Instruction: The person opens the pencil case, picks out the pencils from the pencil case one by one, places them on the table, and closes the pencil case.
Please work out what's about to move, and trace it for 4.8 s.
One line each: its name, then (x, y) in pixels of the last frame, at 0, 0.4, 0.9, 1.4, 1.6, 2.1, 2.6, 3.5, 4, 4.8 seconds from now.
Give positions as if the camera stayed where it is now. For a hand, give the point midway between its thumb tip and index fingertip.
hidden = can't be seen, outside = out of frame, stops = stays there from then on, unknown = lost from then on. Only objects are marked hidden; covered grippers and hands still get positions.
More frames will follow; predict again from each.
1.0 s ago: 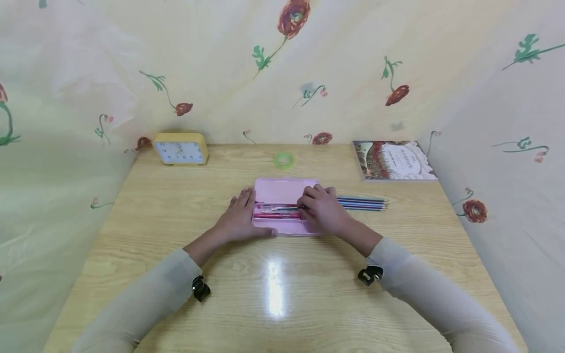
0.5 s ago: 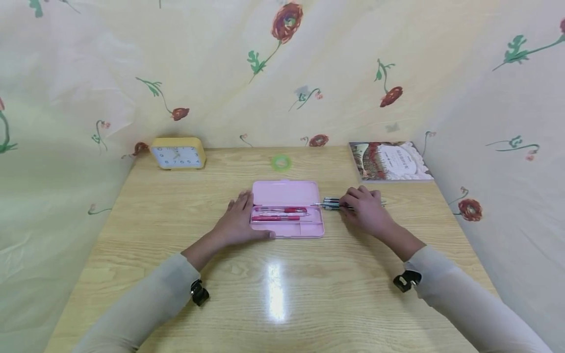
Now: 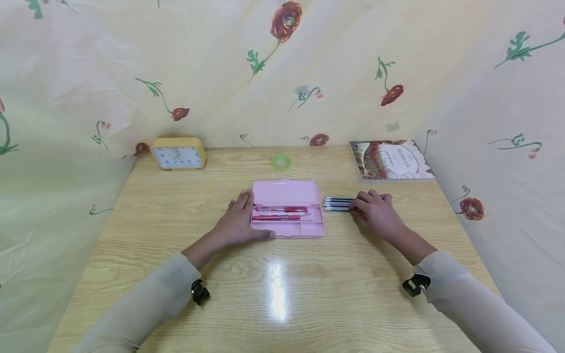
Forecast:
red striped pencil: (282, 207) (282, 207) (282, 207) (282, 207) (282, 207) (282, 207) (281, 207) (306, 211) (349, 211) (356, 214)
right hand: (361, 211) (361, 211) (337, 211) (315, 223) (315, 224) (308, 221) (289, 222) (322, 211) (358, 212) (366, 215)

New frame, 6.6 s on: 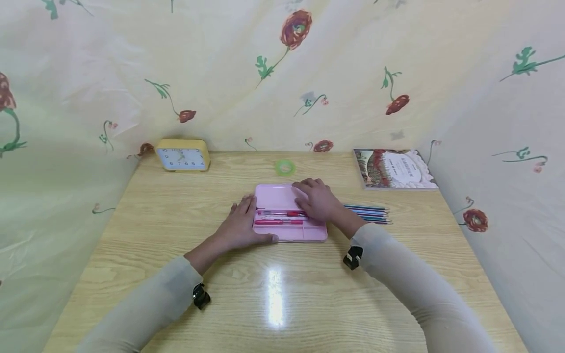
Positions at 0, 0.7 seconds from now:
right hand: (303, 192) (298, 215)

